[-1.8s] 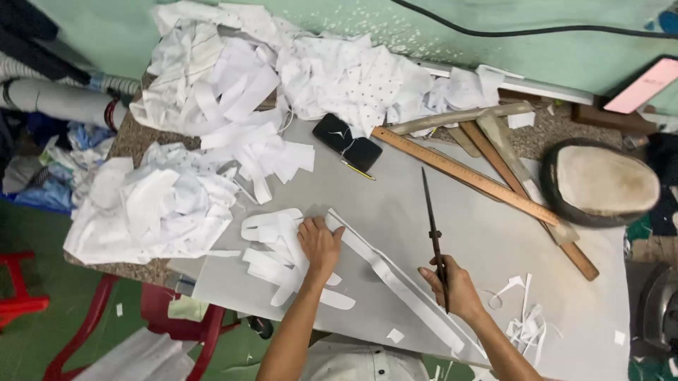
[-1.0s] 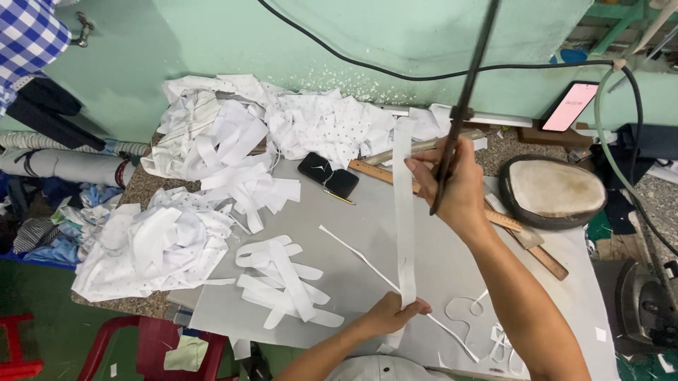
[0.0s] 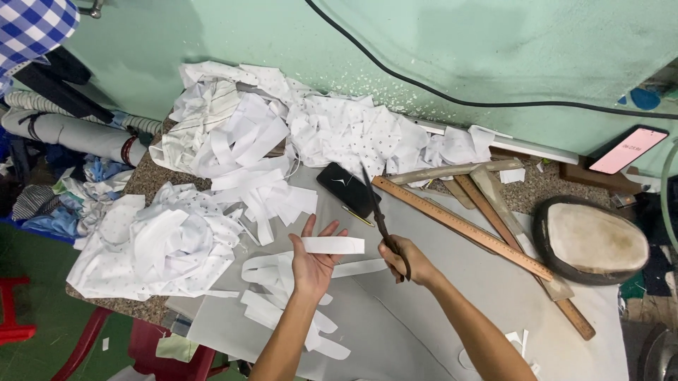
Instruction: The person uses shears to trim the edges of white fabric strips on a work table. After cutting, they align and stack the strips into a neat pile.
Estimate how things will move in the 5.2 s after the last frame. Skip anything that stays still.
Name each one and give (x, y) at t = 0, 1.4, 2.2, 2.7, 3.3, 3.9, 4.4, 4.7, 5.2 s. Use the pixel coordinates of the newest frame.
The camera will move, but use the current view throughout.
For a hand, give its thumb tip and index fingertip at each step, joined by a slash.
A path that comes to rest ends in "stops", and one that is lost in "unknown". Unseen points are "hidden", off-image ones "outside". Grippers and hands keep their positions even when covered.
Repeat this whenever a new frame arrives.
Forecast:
large dark tailor's shears: (380, 220) (413, 313) (411, 311) (413, 303) stops
wide white fabric strip: (331, 246) (366, 256) (362, 255) stops
left hand: (287, 235)/(312, 216) (376, 256)/(372, 258) (372, 254)/(365, 257) (381, 261)/(374, 260) stops
right hand: (375, 241)/(379, 255) (422, 373)/(397, 332) (411, 368)/(402, 347) (400, 366)/(396, 312) (404, 365)/(402, 334) (405, 364)/(403, 335) stops

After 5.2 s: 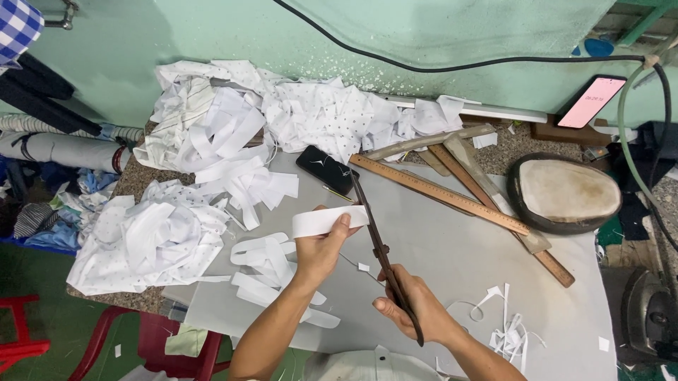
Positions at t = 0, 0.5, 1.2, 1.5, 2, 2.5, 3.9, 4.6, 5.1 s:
large dark tailor's shears: (380, 252) (382, 253) (383, 254) (385, 255) (386, 255) (388, 256) (391, 260) stops
wide white fabric strip: (328, 220) (327, 220) (325, 219) (324, 218) (323, 215) (323, 213) (324, 208) stops
left hand: (346, 217)/(344, 219) (345, 218)/(343, 220) (345, 218)/(338, 222) (344, 218)/(338, 220) (345, 217)/(336, 216) (346, 218)/(338, 218) (341, 221)/(352, 225) (337, 223)/(318, 230) (340, 224)/(332, 231)
right hand: (376, 302)/(379, 286) (379, 303)/(382, 288) (381, 303)/(384, 286) (382, 303)/(386, 286) (385, 303)/(389, 286) (388, 303)/(393, 288) (396, 305)/(402, 292) (398, 304)/(403, 292) (398, 306)/(406, 296)

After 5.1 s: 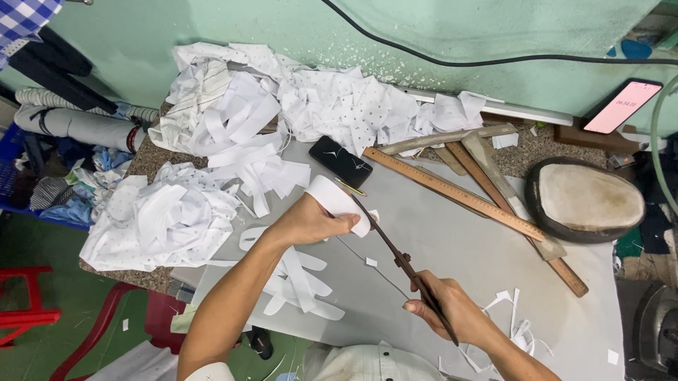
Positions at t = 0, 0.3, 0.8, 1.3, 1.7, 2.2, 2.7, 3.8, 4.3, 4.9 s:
large dark tailor's shears: (402, 260) (442, 216) (445, 228) (446, 209) (454, 197) (396, 252) (387, 256) stops
wide white fabric strip: (339, 200) (374, 228) (345, 232) (387, 248) (399, 251) (385, 240) (366, 217) (367, 224) (365, 222) (362, 220)
left hand: (353, 219)/(345, 225) (392, 246)/(388, 257) (244, 178)/(257, 175) (398, 274)/(382, 220) (395, 263)/(386, 273) (376, 222)/(377, 230) (354, 196)/(356, 210) (352, 199)/(353, 213) (350, 199)/(351, 215) (351, 200)/(354, 211)
right hand: (407, 305)/(415, 296) (411, 265)/(425, 248) (425, 274)/(440, 259) (414, 263)/(426, 248) (417, 258)/(428, 224) (407, 315)/(383, 281) (383, 308)/(387, 295) (384, 301)/(386, 289) (384, 298)/(385, 287) (384, 314)/(377, 285)

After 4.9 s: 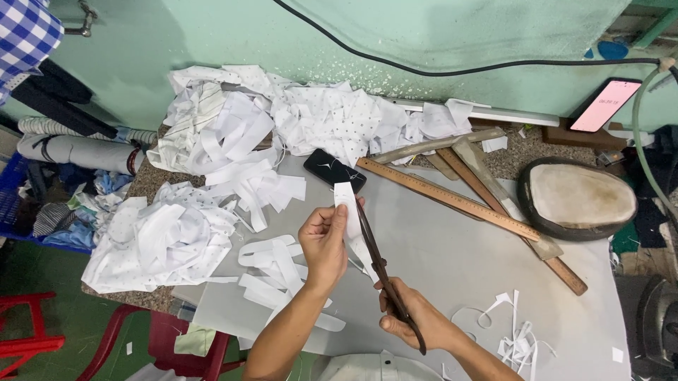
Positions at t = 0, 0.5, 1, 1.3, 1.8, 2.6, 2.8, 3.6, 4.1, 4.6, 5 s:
left hand: (342, 208)/(346, 219) (352, 218)/(351, 235) (354, 221)/(356, 231) (353, 222)/(354, 231) (347, 216)/(348, 231) (346, 218)/(347, 230) (345, 219)/(347, 232) (349, 216)/(351, 224) (353, 220)/(352, 235) stops
right hand: (380, 319)/(373, 291) (379, 312)/(374, 290) (381, 308)/(379, 292) (382, 307)/(387, 299) (376, 312)/(376, 294) (374, 309)/(377, 298) (374, 309)/(378, 298) (376, 315)/(370, 276) (372, 307)/(375, 290) (376, 307)/(381, 291) (378, 306)/(383, 291)

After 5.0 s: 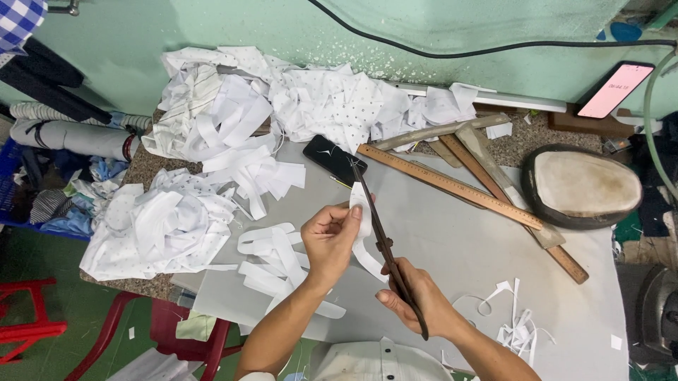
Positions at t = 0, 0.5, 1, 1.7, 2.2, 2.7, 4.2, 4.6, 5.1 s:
large dark tailor's shears: (385, 244) (388, 244) (390, 245) (392, 247) (393, 247) (392, 249) (413, 238) (441, 221) (639, 355)
wide white fabric strip: (363, 225) (364, 227) (362, 228) (362, 229) (359, 229) (356, 229) (358, 236) (388, 272) (457, 263)
long thin white fabric offcut: hidden hidden hidden hidden hidden hidden (409, 302) (409, 302) (399, 290)
left hand: (357, 210)/(355, 224) (359, 209)/(357, 222) (360, 209)/(359, 220) (361, 209)/(358, 222) (361, 210)/(353, 224) (359, 210)/(351, 223) (364, 214)/(367, 222) (384, 244)/(400, 232) (346, 236)/(328, 221)
right hand: (379, 294)/(384, 279) (383, 292)/(388, 278) (386, 291)/(391, 278) (388, 293)/(393, 279) (390, 294)/(395, 280) (391, 293)/(396, 281) (408, 286)/(413, 269) (400, 262)/(419, 242) (568, 326)/(616, 335)

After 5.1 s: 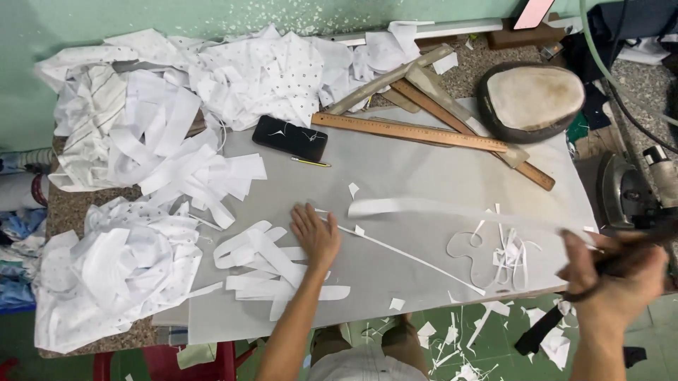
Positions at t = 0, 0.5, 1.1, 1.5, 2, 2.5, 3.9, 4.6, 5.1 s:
large dark tailor's shears: (641, 246) (576, 242) (271, 128) (346, 196) (402, 226) (411, 222) (453, 294) (443, 287) (444, 288)
wide white fabric strip: (450, 210) (489, 226) (350, 220) (336, 218) (359, 232) (354, 230) stops
left hand: (329, 215)/(305, 205) (481, 290)/(445, 232) (400, 255)/(408, 254) (404, 278)/(413, 283) (361, 308)/(356, 304) (394, 272)/(388, 250) (400, 275)/(387, 248) stops
right hand: (572, 238)/(616, 233) (541, 274)/(555, 254) (295, 150)/(299, 132) (352, 216)/(357, 201) (410, 255)/(412, 244) (412, 252)/(417, 249) (468, 314)/(470, 326) (453, 316)/(458, 315) (454, 312)/(458, 319)

